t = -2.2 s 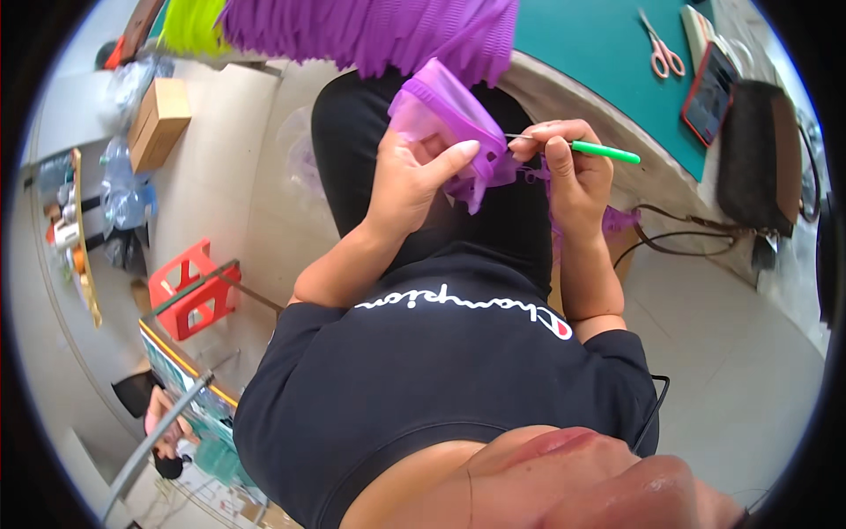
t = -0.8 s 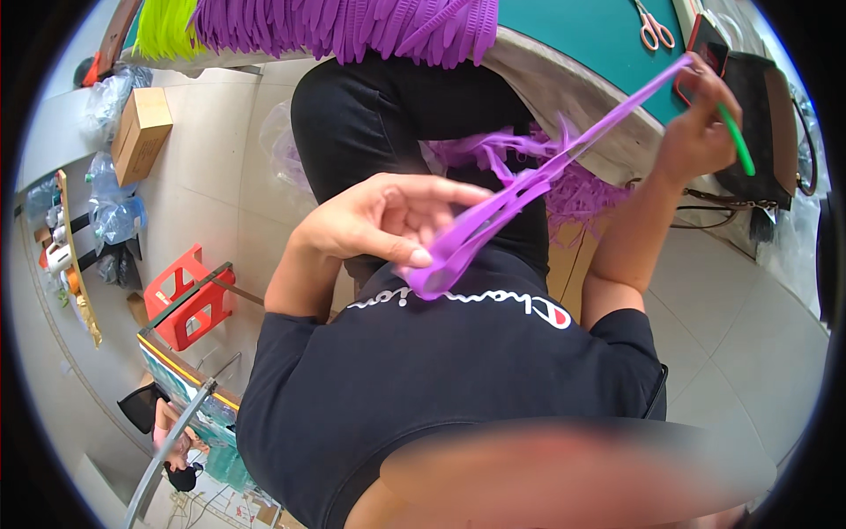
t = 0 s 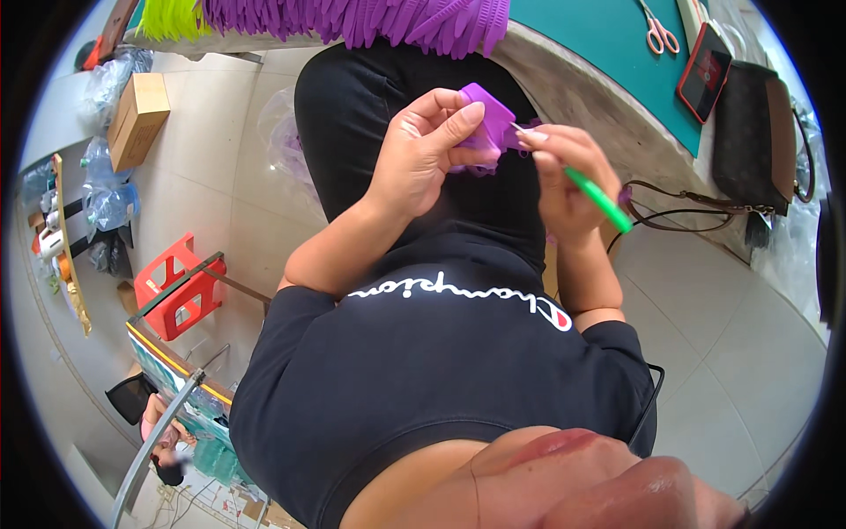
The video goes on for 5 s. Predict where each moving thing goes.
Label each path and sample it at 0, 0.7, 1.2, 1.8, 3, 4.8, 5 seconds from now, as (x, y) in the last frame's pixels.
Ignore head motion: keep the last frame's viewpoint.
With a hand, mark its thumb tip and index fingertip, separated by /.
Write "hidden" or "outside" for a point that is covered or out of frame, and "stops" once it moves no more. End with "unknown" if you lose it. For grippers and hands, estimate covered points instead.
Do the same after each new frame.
green-handled trimming tool: (584, 186) (538, 191) (572, 141) hidden (749, 396) (701, 270) (721, 260)
purple silicone strap: (485, 122) (487, 104) (496, 114) (620, 193) (660, 313) (517, 255) (383, 187)
thin purple scrap strip: hidden hidden hidden (423, 143) hidden (624, 258) (605, 158)
left hand: (472, 108)/(478, 107) (489, 99)/(478, 104) (496, 117)/(486, 110) (206, 123)/(202, 121) (598, 294)/(604, 270) (459, 310)/(484, 234) (271, 313)/(284, 203)
right hand: (539, 147)/(542, 134) (508, 140)/(512, 132) (527, 118)/(554, 124) (775, 283)/(773, 276) (800, 378)/(788, 358) (698, 241)/(698, 233) (724, 243)/(721, 237)

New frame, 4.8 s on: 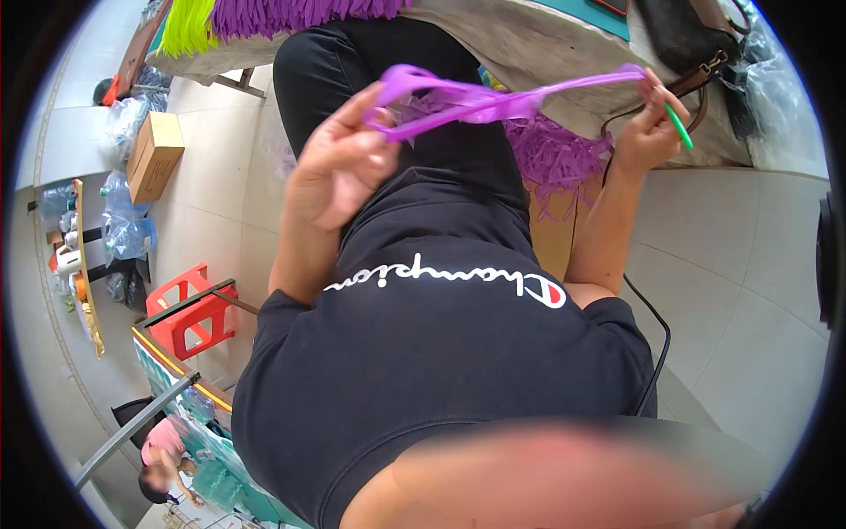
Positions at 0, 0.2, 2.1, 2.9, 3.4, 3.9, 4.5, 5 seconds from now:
green-handled trimming tool: (675, 122) (708, 138) hidden outside hidden hidden outside (624, 19)
purple silicone strap: (443, 112) (307, 51) (236, 100) outside outside hidden hidden hidden
left hand: (375, 137)/(395, 83) (214, 137)/(244, 74) (142, 115)/(172, 94) (178, 9)/(193, 25) outside outside (361, 53)/(374, 40) (385, 60)/(400, 53)
right hand: (652, 90)/(651, 85) (700, 115)/(697, 115) unknown

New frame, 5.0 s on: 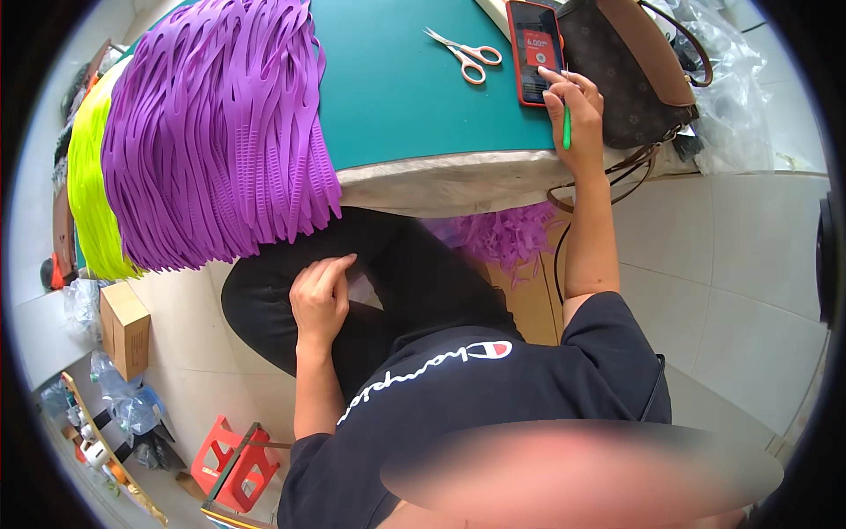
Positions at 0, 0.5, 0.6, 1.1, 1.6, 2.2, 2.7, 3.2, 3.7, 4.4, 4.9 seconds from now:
green-handled trimming tool: (567, 120) (593, 125) (595, 119) (578, 110) (576, 115) (386, 278) (375, 276) (358, 277) (328, 319) (440, 266) (488, 242)
bunch of untrimmed purple straps: hidden hidden hidden hidden hidden (303, 289) (303, 289) (291, 298) (281, 331) (440, 230) (413, 230)
left hand: (338, 270)/(350, 258) (250, 304)/(253, 291) (254, 312)/(254, 302) (311, 296)/(317, 294) (288, 288)/(294, 293) (297, 300)/(299, 296) (306, 278)/(295, 291) (258, 309)/(265, 311) (244, 369)/(260, 346) (367, 258)/(364, 240) (361, 247)/(351, 238)
right hand: (548, 92)/(556, 94) (587, 94)/(582, 97) (585, 90)/(583, 96) (561, 85)/(572, 90) (556, 92)/(570, 96) (352, 275)/(372, 262) (347, 273)/(360, 270) (326, 273)/(344, 270) (300, 331)/(297, 308) (549, 217)/(544, 211) (468, 230)/(480, 235)

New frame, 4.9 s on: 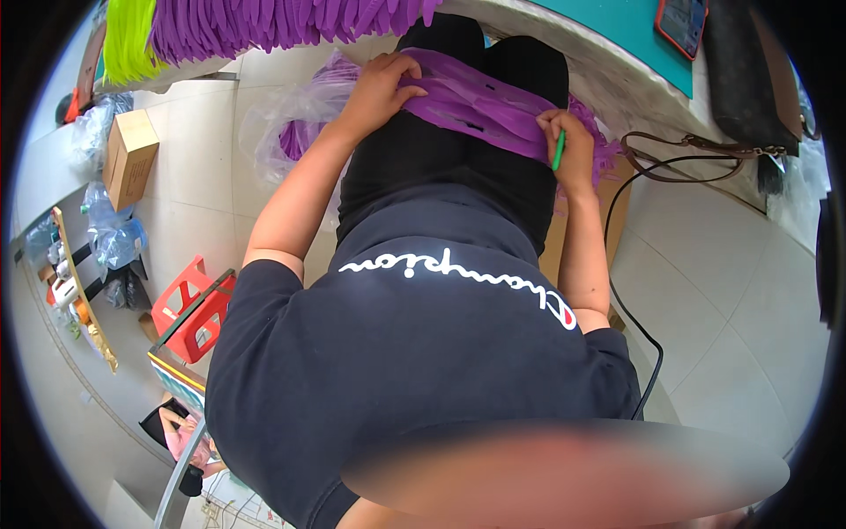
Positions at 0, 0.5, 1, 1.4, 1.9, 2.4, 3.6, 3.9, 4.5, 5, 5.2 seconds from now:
green-handled trimming tool: (560, 143) (571, 160) (668, 172) (690, 204) (656, 172) (713, 301) (511, 208) (548, 208) (583, 142) (572, 144) (589, 137)
bunch of untrimmed purple straps: (478, 103) (474, 110) (511, 76) (487, 127) (494, 125) (437, 130) (459, 117) (487, 120) (470, 122) stops
left hand: (423, 89)/(415, 75) (393, 92)/(392, 87) (375, 51)/(365, 46) (305, 47)/(303, 46) (375, 46)/(376, 54) (133, 98)/(155, 69) (421, 67)/(459, 89) (459, 59)/(472, 60) (496, 108)/(504, 91) (491, 113)/(495, 94) (490, 116)/(494, 98)
right hand: (545, 121)/(557, 131) (542, 144)/(573, 147) (644, 104)/(662, 149) (650, 146)/(676, 186) (617, 128)/(642, 162) (688, 260)/(696, 280) (467, 192)/(505, 195) (516, 211)/(524, 191) (551, 124)/(540, 113) (534, 121)/(533, 116) (555, 98)/(557, 96)

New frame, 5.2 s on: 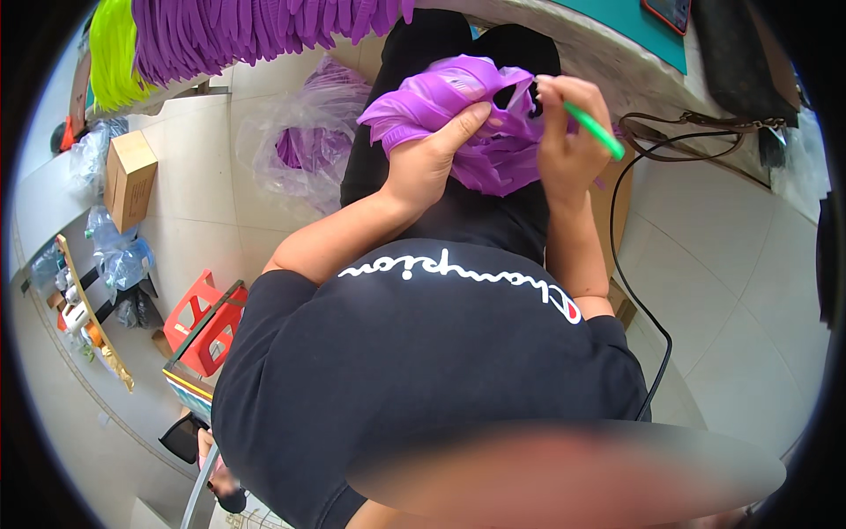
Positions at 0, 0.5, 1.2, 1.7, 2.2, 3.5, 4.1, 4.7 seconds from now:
green-handled trimming tool: (584, 122) (530, 133) (536, 147) (593, 135) (750, 298) (574, 133) (574, 116) (648, 162)
left hand: (481, 109)/(483, 89) (467, 98)/(476, 80) (469, 94)/(479, 81) (449, 87)/(463, 80) (370, 75)/(380, 71) (475, 115)/(479, 96) (472, 112)/(469, 90) (442, 100)/(440, 78)
right hand: (546, 84)/(547, 83) (498, 98)/(506, 82) (516, 101)/(522, 87) (579, 83)/(560, 88) (774, 277)/(768, 258) (537, 119)/(526, 114) (534, 102)/(532, 101) (640, 107)/(629, 104)

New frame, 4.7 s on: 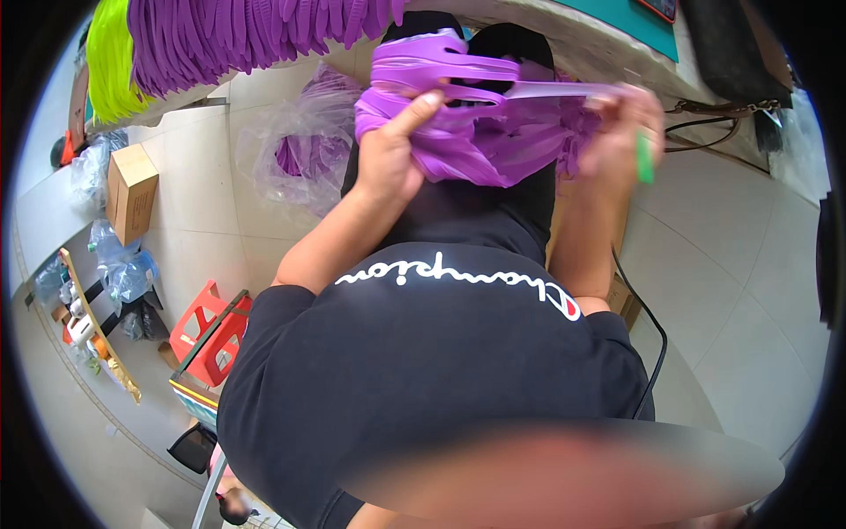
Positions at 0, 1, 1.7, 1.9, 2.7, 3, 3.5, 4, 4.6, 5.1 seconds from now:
green-handled trimming tool: (644, 152) (571, 129) (553, 113) (554, 115) (548, 118) (546, 148) (759, 267) (608, 120) (545, 107) (543, 110)
bunch of untrimmed purple straps: (449, 112) (431, 116) (439, 118) (439, 118) (433, 119) (434, 115) (451, 112) (440, 114) stops
left hand: (435, 100)/(432, 78) (420, 102)/(412, 70) (459, 112)/(459, 90) (461, 114)/(460, 92) (457, 112)/(456, 92) (451, 108)/(449, 91) (375, 83)/(371, 76) (424, 99)/(427, 83) (451, 110)/(454, 93) (450, 110)/(453, 94)
right hand: (633, 97)/(622, 95) (532, 101)/(524, 95) (511, 103)/(501, 98) (507, 107)/(499, 100) (490, 105)/(490, 98) (502, 102)/(507, 99) (767, 237)/(762, 232) (569, 109)/(560, 107) (499, 101)/(488, 95) (490, 104)/(486, 97)

